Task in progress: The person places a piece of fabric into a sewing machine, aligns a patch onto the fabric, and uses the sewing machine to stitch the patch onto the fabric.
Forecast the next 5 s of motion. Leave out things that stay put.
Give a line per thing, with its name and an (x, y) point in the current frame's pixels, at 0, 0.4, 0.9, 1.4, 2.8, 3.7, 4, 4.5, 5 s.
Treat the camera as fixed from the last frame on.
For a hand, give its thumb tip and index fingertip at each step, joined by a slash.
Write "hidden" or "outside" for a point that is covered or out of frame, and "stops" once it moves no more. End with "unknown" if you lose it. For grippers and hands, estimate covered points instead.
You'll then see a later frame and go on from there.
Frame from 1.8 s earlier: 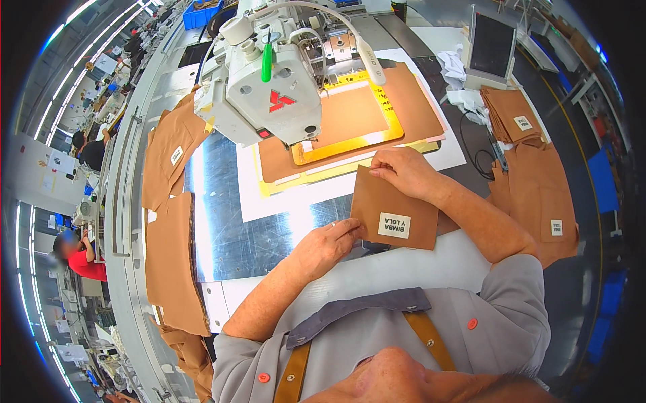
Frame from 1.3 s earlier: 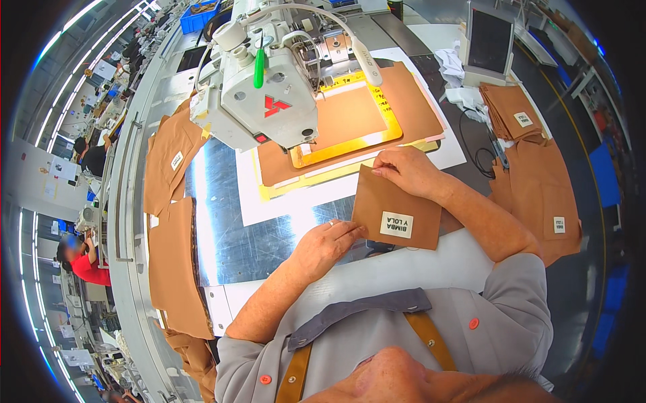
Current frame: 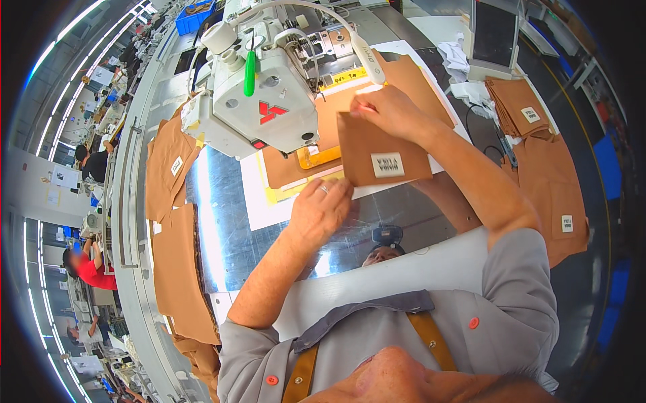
brown pocket patch with white label: (383, 149) (349, 119) (345, 118) (344, 120) (335, 124) (332, 126) (334, 127) (339, 128) (332, 130)
left hand: (344, 199)/(350, 188) (318, 169)/(322, 151) (337, 175)/(320, 150) (341, 179)/(328, 149) (274, 149)/(272, 144) (289, 115)/(284, 113) (296, 107)/(291, 107) (295, 107)/(292, 102) (310, 185)/(308, 165)
right hand: (355, 115)/(357, 115) (316, 96)/(325, 92) (314, 99)/(317, 95) (313, 99)/(314, 96) (306, 103)/(301, 98) (311, 104)/(308, 100) (315, 103)/(308, 99) (317, 111)/(311, 105) (309, 118)/(312, 112)

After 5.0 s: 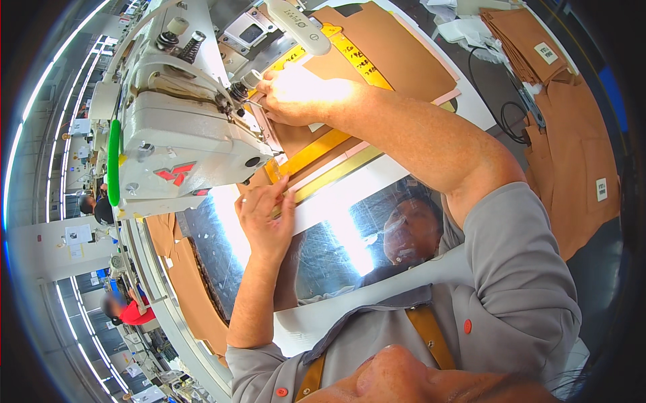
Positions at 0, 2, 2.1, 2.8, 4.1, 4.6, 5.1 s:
brown pocket patch with white label: (304, 119) (321, 113) (321, 113) (319, 102) (330, 124) (345, 144) (349, 163)
large brown fabric panel: (329, 111) (329, 111) (329, 111) (329, 105) (336, 128) (348, 148) (352, 166)
left hand: (292, 196)/(282, 175) (350, 175)/(307, 152) (351, 175)/(308, 153) (348, 165)/(304, 144) (346, 209)/(306, 171) (360, 239)/(317, 193) (369, 261)/(324, 212)
right hand: (272, 114)/(275, 105) (304, 142)/(282, 105) (304, 143)/(283, 105) (299, 134)/(284, 98) (304, 138)/(287, 118) (318, 156)/(299, 136) (327, 177)/(302, 154)

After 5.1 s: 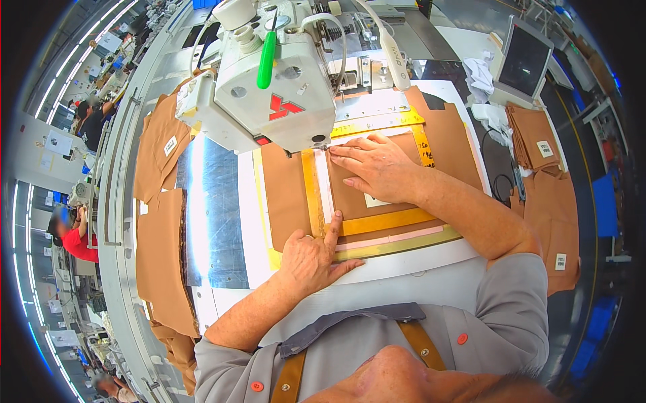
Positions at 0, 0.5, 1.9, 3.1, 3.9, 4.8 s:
left hand: (358, 266)/(336, 211) (350, 199)/(340, 169) unknown
right hand: (348, 184)/(335, 158) (364, 177)/(352, 154) (408, 141)/(410, 136) (409, 148)/(412, 142) stops

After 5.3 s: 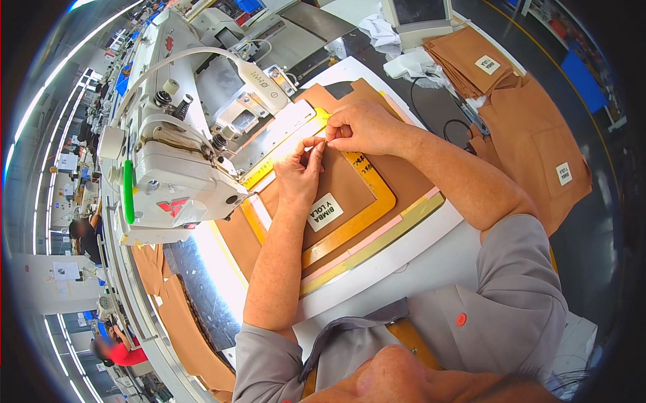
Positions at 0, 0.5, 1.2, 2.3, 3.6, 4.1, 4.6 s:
left hand: (321, 146)/(321, 144) (322, 144)/(322, 144) (327, 151)/(326, 145) (334, 160)/(330, 140) (309, 213)/(280, 190) (310, 215)/(273, 194) (307, 214)/(271, 195)
right hand: (334, 145)/(336, 140) (334, 145)/(337, 140) (335, 141)/(342, 135) (336, 133)/(338, 127) (326, 184)/(324, 160) (324, 198)/(303, 164) (322, 198)/(300, 165)

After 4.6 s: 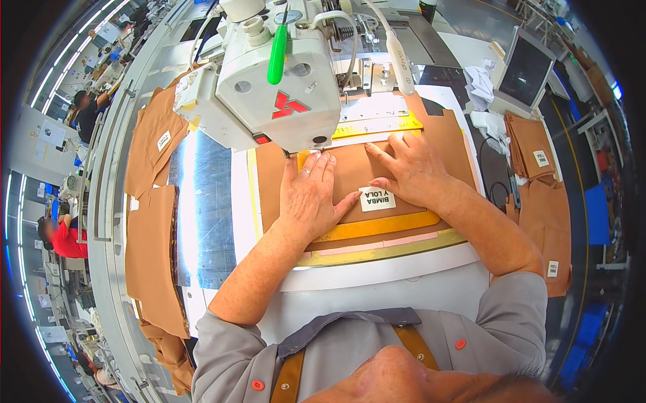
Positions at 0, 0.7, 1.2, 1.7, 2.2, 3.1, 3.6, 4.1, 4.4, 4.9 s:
brown pocket patch with white label: (369, 182) (352, 184) (332, 187) (311, 190) (291, 193) (289, 192) (290, 194) (288, 193) stops
large brown fabric panel: (366, 187) (351, 189) (332, 191) (312, 194) (297, 196) (297, 194) (298, 196) (297, 194) stops
left hand: (353, 192)/(329, 158) (330, 191)/(309, 162) (300, 190)/(286, 167) (277, 190)/(265, 171) (263, 187)/(252, 175) (317, 181)/(322, 155) (318, 181)/(320, 152) (323, 188)/(324, 158) stops
right hand: (374, 186)/(371, 148) (360, 185)/(356, 149) (344, 185)/(347, 149) (344, 192)/(352, 157) (327, 199)/(329, 159) (331, 205)/(330, 169) (331, 205)/(335, 179) (337, 233)/(343, 219) (341, 238)/(346, 226) (344, 235)/(343, 223)

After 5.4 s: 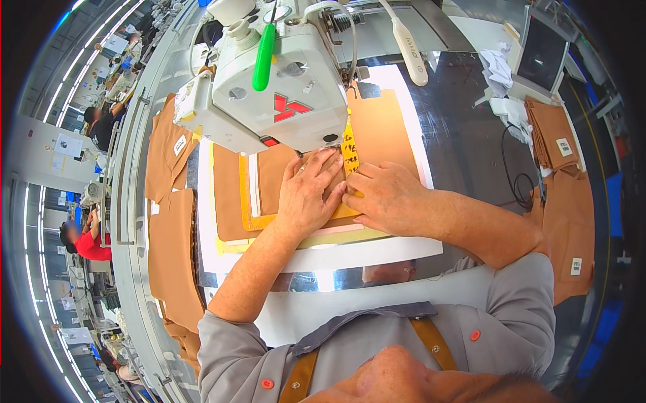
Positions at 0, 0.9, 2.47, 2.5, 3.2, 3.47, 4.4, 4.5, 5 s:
brown pocket patch with white label: (301, 175) (297, 148) (346, 126) (346, 126) (369, 108) (389, 162) (386, 245) stops
large brown fabric panel: (311, 175) (306, 148) (339, 136) (339, 136) (364, 119) (380, 172) (376, 245) stops
left hand: (340, 187)/(341, 160) (331, 184)/(333, 151) (275, 190)/(258, 169) (278, 187)/(261, 166) (298, 164)/(293, 160) (297, 214)/(290, 213) (334, 305)/(300, 265) stops
right hand: (358, 219)/(355, 202) (354, 177)/(347, 154) (421, 140)/(426, 108) (429, 132)/(435, 103) (444, 121)/(447, 107) (472, 161)/(470, 150) (469, 247)/(484, 213) (470, 246)/(485, 213) (475, 214)/(491, 191)

